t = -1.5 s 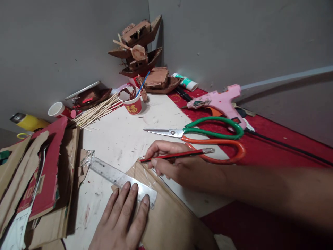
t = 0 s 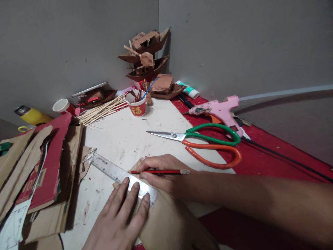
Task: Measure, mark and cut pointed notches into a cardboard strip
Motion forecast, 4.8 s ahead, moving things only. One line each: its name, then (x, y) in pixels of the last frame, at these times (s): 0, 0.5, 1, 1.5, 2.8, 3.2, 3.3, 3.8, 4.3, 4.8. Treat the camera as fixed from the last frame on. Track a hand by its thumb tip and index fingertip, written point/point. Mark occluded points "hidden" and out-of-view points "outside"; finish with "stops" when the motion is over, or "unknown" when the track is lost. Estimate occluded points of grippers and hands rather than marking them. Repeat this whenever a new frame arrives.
metal ruler: (123, 178) (123, 179) (123, 178) (124, 178) hidden (123, 207) (123, 201) (111, 176) (111, 166) (123, 168)
red and black pencil: (159, 172) (166, 173) (173, 178) (175, 178) (173, 160) (171, 161) (171, 162) (171, 163) stops
left hand: (146, 231)/(148, 198) (150, 243)/(148, 197) (151, 246)/(148, 198) outside/(148, 198) unknown
right hand: (143, 177)/(135, 178) (150, 177)/(146, 186) (162, 185)/(169, 190) (169, 187)/(177, 189) (148, 160)/(140, 159) (150, 161)/(140, 162) (149, 161)/(139, 162) (150, 163)/(141, 165) stops

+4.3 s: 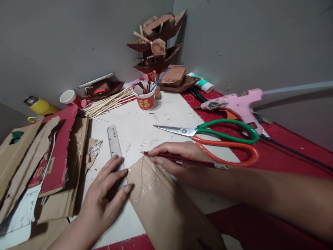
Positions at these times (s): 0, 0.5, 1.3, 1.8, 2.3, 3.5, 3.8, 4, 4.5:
metal ruler: (117, 158) (128, 160) (129, 165) stops
red and black pencil: (183, 160) (181, 160) (177, 161) (177, 162) (177, 161) (177, 169) (173, 170) stops
left hand: (126, 185)/(127, 170) (129, 188)/(125, 165) (133, 192)/(132, 164) (135, 193)/(133, 164) stops
right hand: (158, 158)/(147, 158) (157, 158)/(146, 158) (155, 161)/(144, 161) (156, 162)/(144, 160) (156, 161)/(143, 159) (158, 169)/(143, 170) (154, 169)/(139, 170) stops

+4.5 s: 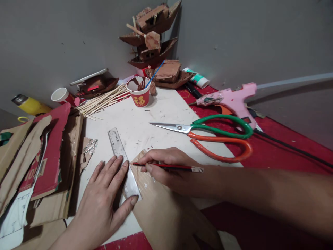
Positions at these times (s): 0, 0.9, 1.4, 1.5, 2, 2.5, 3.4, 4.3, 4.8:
metal ruler: (124, 165) (124, 165) (124, 166) (124, 166) (124, 165) (124, 165) (121, 173) (123, 188) (126, 189)
red and black pencil: (166, 167) (164, 167) (164, 166) (164, 166) (169, 171) (170, 174) (175, 153) (174, 170) (158, 168)
right hand: (148, 167)/(134, 166) (146, 168)/(133, 166) (146, 168)/(133, 167) (146, 168)/(134, 169) (152, 174)/(147, 186) (157, 184)/(157, 198) (152, 160)/(148, 166) (152, 171)/(138, 170) (147, 173)/(138, 162)

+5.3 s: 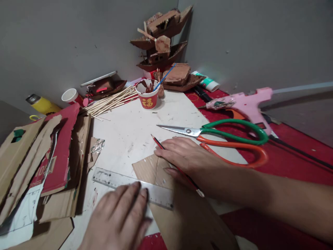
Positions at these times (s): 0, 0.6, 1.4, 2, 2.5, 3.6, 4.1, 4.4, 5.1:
metal ruler: (133, 187) (133, 177) (132, 176) (132, 174) (132, 175) (133, 174) (132, 174) (132, 174) (128, 171)
red and black pencil: (177, 165) (176, 164) (175, 165) (175, 165) (175, 165) (175, 165) (174, 164) (197, 178) (163, 164)
left hand: (143, 215)/(146, 193) (155, 242)/(146, 189) (158, 238)/(152, 185) (157, 238)/(151, 185) (157, 238)/(149, 186) (155, 236)/(149, 186) (154, 238)/(149, 186) (157, 238)/(150, 186) (157, 241)/(150, 187)
right hand: (167, 169)/(157, 159) (165, 168)/(155, 156) (165, 167)/(154, 156) (165, 167)/(155, 158) (165, 167)/(155, 159) (165, 167)/(155, 159) (166, 166)/(154, 155) (164, 176)/(145, 167) (142, 164)/(139, 173)

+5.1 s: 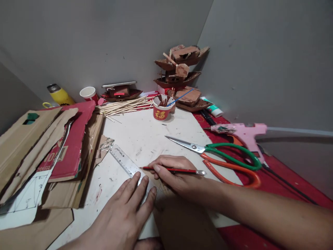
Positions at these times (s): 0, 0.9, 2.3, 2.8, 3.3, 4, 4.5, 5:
metal ruler: (135, 172) (134, 171) (135, 181) (132, 196) (125, 212) (121, 198) stops
red and black pencil: (172, 170) (183, 176) (177, 161) (160, 158) (160, 158) hidden hidden hidden
notched cardboard strip: (182, 217) (182, 217) (182, 217) (182, 217) (163, 230) outside outside (180, 165)
left hand: (156, 245)/(155, 191) (155, 242)/(156, 192) (158, 237)/(153, 201) (148, 215)/(144, 195) (149, 212)/(148, 192) outside/(160, 212) (173, 248)/(165, 209) (128, 236)/(141, 211)
right hand: (154, 167)/(148, 175) (159, 179)/(169, 191) (167, 161)/(156, 156) (180, 172)/(170, 152) (187, 224)/(172, 193) outside (190, 249)/(184, 232) (224, 139)/(220, 149)

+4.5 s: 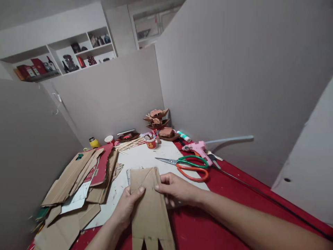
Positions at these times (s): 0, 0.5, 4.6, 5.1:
notched cardboard strip: (149, 208) (154, 163) (161, 179) (160, 183)
left hand: (146, 188)/(149, 186) (128, 176)/(135, 178) unknown
right hand: (152, 187)/(156, 192) (169, 149)/(169, 154) (166, 160)/(174, 167) (162, 159)/(172, 166)

